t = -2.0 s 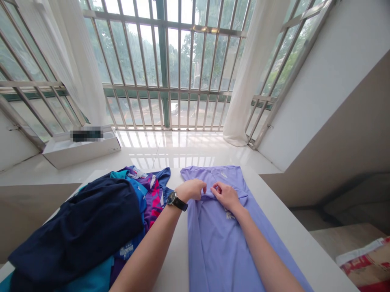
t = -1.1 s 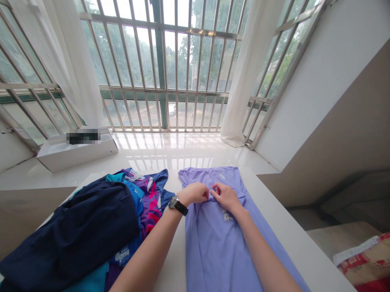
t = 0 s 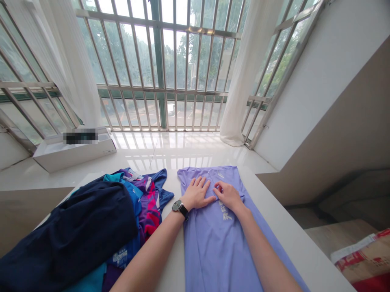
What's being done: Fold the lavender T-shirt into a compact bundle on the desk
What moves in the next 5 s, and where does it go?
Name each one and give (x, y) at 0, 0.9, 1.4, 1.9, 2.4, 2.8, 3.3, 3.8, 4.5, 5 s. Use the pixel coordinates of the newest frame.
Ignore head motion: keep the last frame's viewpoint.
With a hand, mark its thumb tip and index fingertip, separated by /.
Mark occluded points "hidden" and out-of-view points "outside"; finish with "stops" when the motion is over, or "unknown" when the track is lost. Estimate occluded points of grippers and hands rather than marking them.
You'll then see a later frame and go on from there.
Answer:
lavender T-shirt: (221, 229) (220, 226) (219, 225) (218, 228) (218, 227) (218, 227) (218, 226) (219, 226) (217, 227) (226, 248)
left hand: (216, 198)/(211, 182) (210, 179)/(210, 173) (218, 169)/(217, 170) (213, 166)/(211, 164) (213, 176)/(214, 176) (212, 169)/(210, 169) (212, 169)/(212, 170) (217, 171)/(215, 168) (220, 180)/(217, 169) (194, 246)/(196, 224)
right hand: (215, 189)/(214, 188) (227, 182)/(225, 182) (226, 183)/(223, 182) (225, 183)/(223, 183) (222, 187)/(221, 187) (222, 188)/(221, 188) (222, 194)/(220, 191) (222, 191)/(218, 190) (239, 177)/(232, 182) (244, 191)/(239, 193)

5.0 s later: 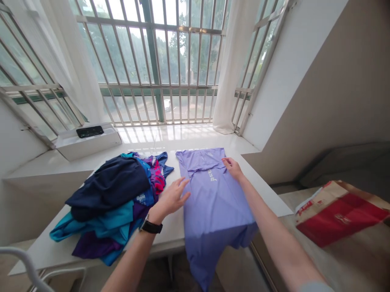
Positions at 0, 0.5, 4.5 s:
left hand: (189, 192)/(190, 181) (184, 273)/(184, 275) (204, 258)/(205, 249)
right hand: (223, 158)/(221, 162) (213, 259)/(210, 251) unknown

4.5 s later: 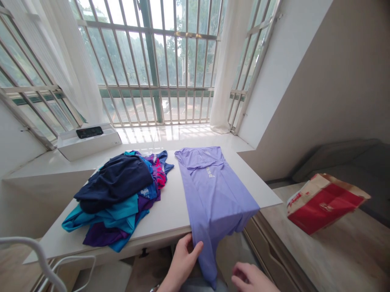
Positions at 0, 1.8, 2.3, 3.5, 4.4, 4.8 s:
lavender T-shirt: (213, 191) (214, 187) (211, 182) stops
left hand: (205, 242)/(205, 236) (185, 182)/(186, 185) (185, 175)/(183, 172) (188, 171)/(186, 174) (186, 171)/(184, 175) (182, 167)/(182, 170)

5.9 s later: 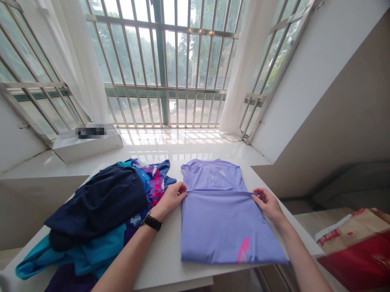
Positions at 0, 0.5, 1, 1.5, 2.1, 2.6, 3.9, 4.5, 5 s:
lavender T-shirt: (220, 208) (220, 208) (218, 205) (215, 212) (211, 228) (217, 250) (208, 208) (209, 207) (212, 194)
left hand: (187, 193)/(187, 192) (205, 203)/(204, 194) (211, 220)/(206, 197) (200, 285)/(208, 241) (183, 286)/(196, 273) (172, 269)/(178, 260) (178, 186)/(176, 188) (201, 209)/(204, 196) (208, 216)/(209, 198)
right hand: (251, 195)/(253, 193) (242, 203)/(241, 194) (229, 215)/(231, 198) (246, 278)/(239, 242) (268, 287)/(250, 267) unknown

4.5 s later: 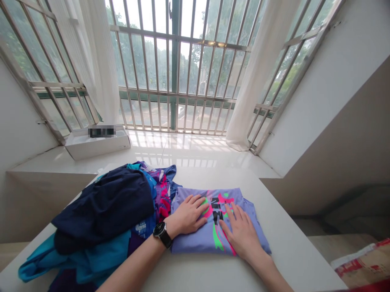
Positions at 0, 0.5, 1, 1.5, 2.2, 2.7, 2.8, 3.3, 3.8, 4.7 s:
lavender T-shirt: (216, 219) (220, 205) (205, 196) (201, 194) (198, 193) stops
left hand: (208, 221)/(212, 207) (216, 230)/(217, 209) (215, 222)/(207, 200) (216, 224)/(214, 204) (185, 228)/(199, 210) (190, 229)/(190, 216) (187, 227)/(187, 218) (186, 220)/(187, 218) (191, 200)/(193, 198) (203, 232)/(204, 224)
right hand: (220, 221)/(225, 206) (230, 197)/(228, 185) (208, 197)/(216, 186) (210, 194)/(207, 186) (203, 204)/(200, 194) (203, 203)/(201, 195) (203, 203)/(201, 195) (203, 203)/(201, 195) (199, 210)/(197, 204) (200, 199)/(206, 206)

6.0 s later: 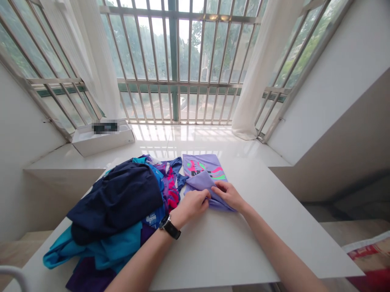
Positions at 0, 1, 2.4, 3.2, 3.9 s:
lavender T-shirt: (205, 181) (206, 182) (221, 197) (227, 191) (229, 201)
left hand: (205, 201)/(209, 200) (203, 197)/(203, 197) (211, 202)/(211, 201) (234, 246)/(236, 230) (218, 203)/(212, 196)
right hand: (212, 188)/(214, 192) (212, 186)/(212, 184) (223, 216)/(233, 222) (229, 188)/(234, 186) (231, 199)/(234, 201)

